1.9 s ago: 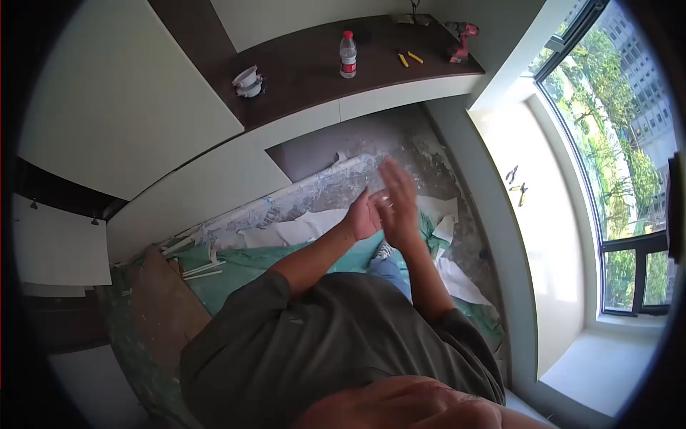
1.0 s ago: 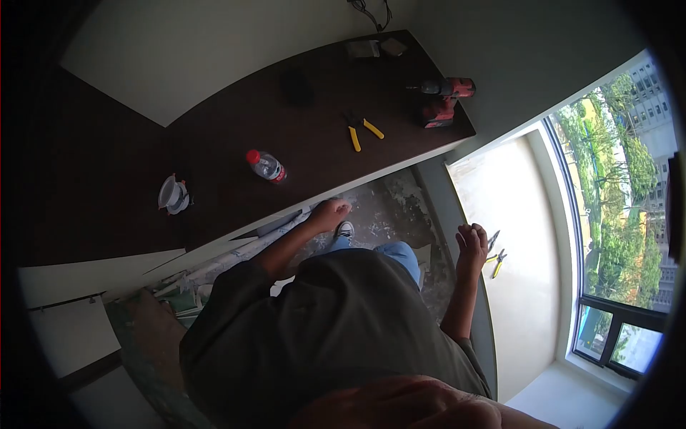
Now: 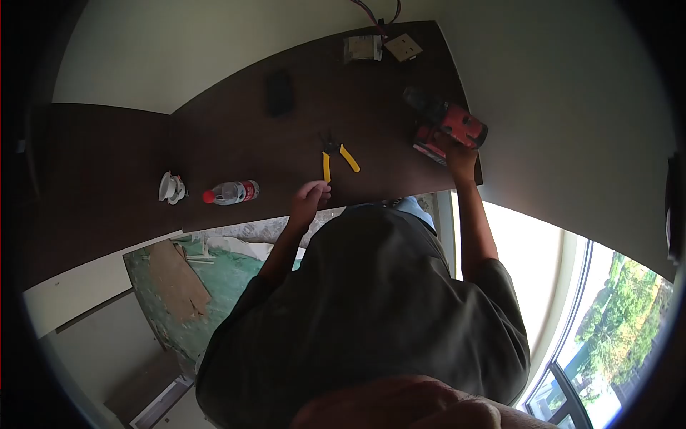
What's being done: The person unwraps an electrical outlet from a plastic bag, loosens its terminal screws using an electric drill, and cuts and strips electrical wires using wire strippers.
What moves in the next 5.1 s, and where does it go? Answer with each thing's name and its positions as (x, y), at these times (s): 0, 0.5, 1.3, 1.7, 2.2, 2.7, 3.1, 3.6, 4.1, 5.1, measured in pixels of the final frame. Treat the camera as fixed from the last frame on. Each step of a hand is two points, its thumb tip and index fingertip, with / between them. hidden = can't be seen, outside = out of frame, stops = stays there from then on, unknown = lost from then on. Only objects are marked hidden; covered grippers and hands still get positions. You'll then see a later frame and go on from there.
red and black cordless drill: (447, 127) (464, 90) (455, 84) stops
white electrical outlet body: (362, 48) (362, 48) (362, 48) (371, 46) (354, 81) (337, 103) (345, 106) (342, 127) stops
beige outlet faceplate with switch opening: hidden hidden (358, 42) (369, 43) (351, 73) hidden hidden hidden hidden hidden
clear plastic bag: (362, 48) (362, 48) (362, 48) (374, 46) (359, 77) (338, 101) (346, 106) (344, 125) stops
left hand: (319, 185)/(326, 182) (327, 162)/(334, 161) (348, 68)/(346, 59) (367, 54)/(361, 28) (358, 93)/(339, 58) (315, 84)/(341, 83) (341, 98)/(348, 90) (331, 106)/(352, 108) (334, 108)/(342, 103) (332, 104)/(346, 103)
right hand: (436, 135)/(447, 125) (450, 91)/(459, 87) (448, 125)/(456, 117) (394, 108)/(396, 98) (363, 74)/(362, 72) (350, 111)/(355, 95) (352, 112)/(355, 97) (351, 123)/(348, 116) (348, 128)/(347, 115) (348, 119)/(353, 111)

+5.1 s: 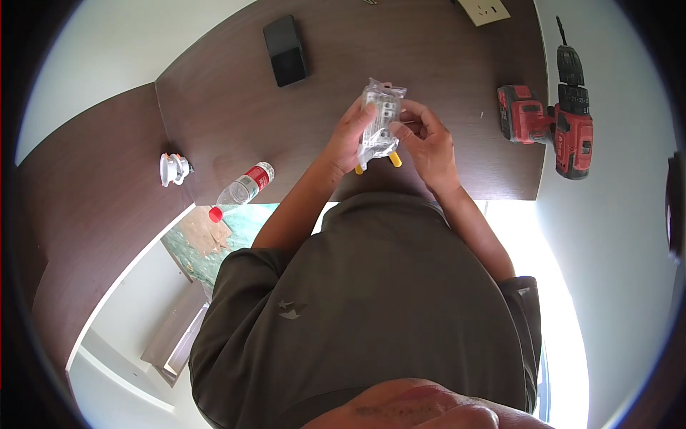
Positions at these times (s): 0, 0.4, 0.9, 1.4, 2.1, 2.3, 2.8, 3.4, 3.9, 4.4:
white electrical outlet body: (381, 120) (392, 133) (382, 147) (383, 180) (373, 241) (388, 222) (332, 188) (300, 170) (331, 160) (363, 139)
beige outlet faceplate with switch opening: hidden (386, 132) (380, 141) (377, 178) (373, 241) (388, 222) hidden hidden hidden hidden
clear plastic bag: (381, 120) (393, 133) (381, 155) (383, 180) (415, 228) (447, 203) (365, 164) (327, 142) (366, 140) (379, 128)
left hand: (371, 103)/(390, 91) (406, 166)/(403, 95) (401, 165)/(397, 113) (385, 159)/(411, 126) (381, 191)/(375, 197) (348, 167)/(358, 180) (280, 171)/(305, 166) (285, 161)/(294, 152) (328, 135)/(340, 127) (359, 114)/(368, 112)
right hand: (393, 125)/(401, 104) (402, 125)/(404, 123) (391, 142)/(405, 146) (393, 142)/(400, 154) (382, 183)/(394, 191) (395, 150)/(390, 156) (310, 143)/(329, 128) (290, 163)/(300, 152) (335, 181)/(334, 176) (363, 149)/(366, 145)

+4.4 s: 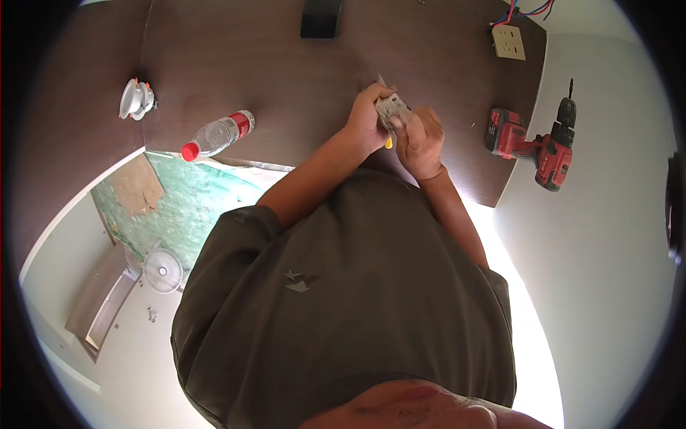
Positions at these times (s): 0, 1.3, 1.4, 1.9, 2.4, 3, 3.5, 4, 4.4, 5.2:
white electrical outlet body: (392, 110) (424, 92) (475, 93) (473, 113) (472, 115) (469, 115) (468, 116) (463, 113) (461, 111) (473, 107)
beige outlet faceplate with switch opening: hidden (424, 92) (475, 93) (473, 113) (472, 115) (469, 115) (468, 116) (463, 113) (461, 111) (473, 107)
clear plastic bag: (390, 108) (413, 90) (385, 77) (451, 88) stops
black smartphone: (320, 18) (320, 18) (320, 18) (320, 18) outside outside outside outside outside (211, 13)
left hand: (386, 88)/(393, 90) (364, 55)/(371, 77) (343, 51)/(357, 70) (347, 40)/(336, 24) (345, 6)/outside (348, 20)/outside (336, 20)/outside (332, 22)/outside (281, 10)/outside outside
right hand: (391, 119)/(397, 116) (443, 105)/(448, 112) (478, 109)/(477, 118) (480, 129)/(474, 137) (480, 130)/(474, 139) (478, 129)/(471, 139) (477, 129)/(470, 139) (472, 125)/(466, 135) (471, 125)/(465, 131) (481, 122)/(476, 129)

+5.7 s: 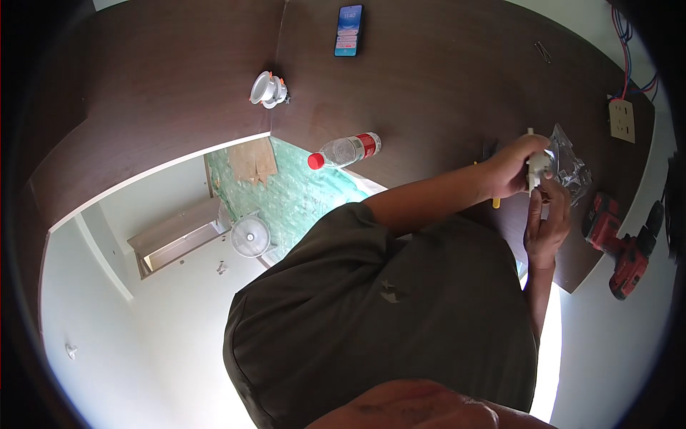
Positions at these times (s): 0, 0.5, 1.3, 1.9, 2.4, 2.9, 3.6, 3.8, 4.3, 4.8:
white electrical outlet body: (537, 164) (537, 189) (531, 177) (527, 176) (525, 187) (522, 192) (504, 230) (504, 235) (502, 220) (496, 223)
beige outlet faceplate with switch opening: (531, 163) (534, 192) (531, 177) (530, 180) hidden hidden hidden (514, 244) (511, 236) (502, 238)
left hand: (547, 147)/(549, 149) (548, 190)/(550, 161) (529, 167)/(527, 149) (533, 209)/(537, 154) (526, 202)/(530, 177) (528, 210)/(526, 174) (491, 262)/(513, 215) (497, 268)/(513, 222) (501, 241)/(511, 207) (490, 245)/(511, 210)
right hand: (536, 190)/(547, 179) (539, 201)/(547, 182) (551, 197)/(534, 175) (533, 206)/(528, 194) (532, 211)/(526, 200) (547, 203)/(527, 202) (499, 253)/(503, 244) (497, 262)/(499, 250) (496, 259)/(498, 238) (478, 263)/(491, 238)

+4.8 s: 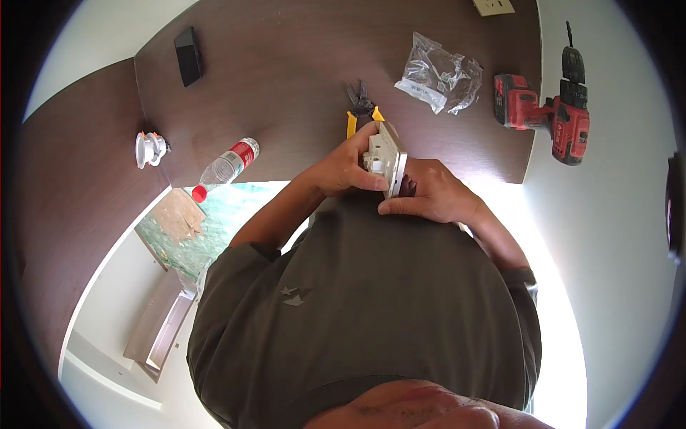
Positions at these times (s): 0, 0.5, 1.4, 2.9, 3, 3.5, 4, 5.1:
red and black cordless drill: (554, 114) (554, 114) (554, 114) (554, 114) (554, 114) (553, 113) (543, 204) (486, 234)
white electrical outlet body: (383, 159) (345, 112) (376, 100) (390, 134) (389, 130) (368, 150) (364, 170) (388, 205)
beige outlet faceplate with switch opening: (398, 169) (429, 70) (389, 18) stops
left hand: (385, 184)/(396, 137) (323, 111)/(367, 84) (374, 98)/(374, 83) (360, 108)/(399, 87) (359, 106)/(398, 86) (314, 96)/(408, 107) (341, 152)/(397, 125) (340, 170)/(421, 167)
right hand: (383, 208)/(387, 176) (444, 102)/(440, 87) (422, 72)/(425, 52) (521, 137)/(530, 129) (528, 135)/(544, 130) (535, 106)/(551, 98) (523, 197)/(532, 189) (463, 244)/(478, 235)

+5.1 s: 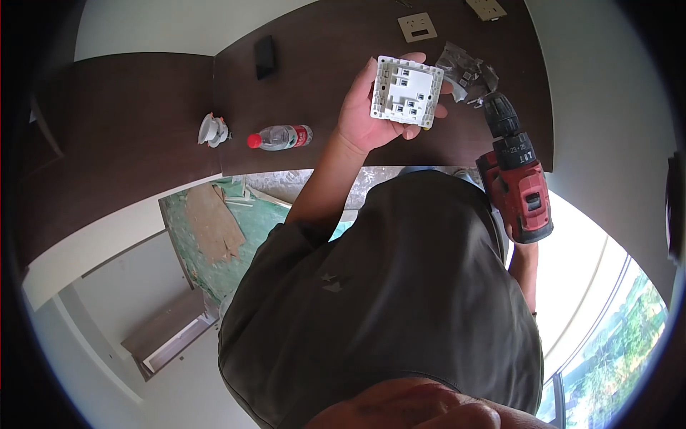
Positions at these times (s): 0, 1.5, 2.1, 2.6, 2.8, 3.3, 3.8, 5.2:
red and black cordless drill: (517, 177) (520, 208) (499, 225) (495, 204) (485, 200) (478, 206) stops
white electrical outlet body: (406, 92) (449, 144) (446, 129) (443, 97) (437, 75) (451, 65) (450, 71) (439, 70)
left hand: (368, 57)/(423, 54) (406, 100)/(469, 99) (403, 93)/(445, 87) (417, 61)/(449, 52) (408, 41)/(439, 28) (427, 35)/(447, 11) (437, 42)/(449, 14) (430, 47)/(436, 9)
right hand: (497, 196)/(508, 179) (510, 216)/(513, 199) (493, 239)/(505, 207) (483, 204)/(506, 180) (474, 198)/(492, 171) (465, 204)/(482, 183) (459, 208)/(476, 191) (465, 213)/(480, 192)

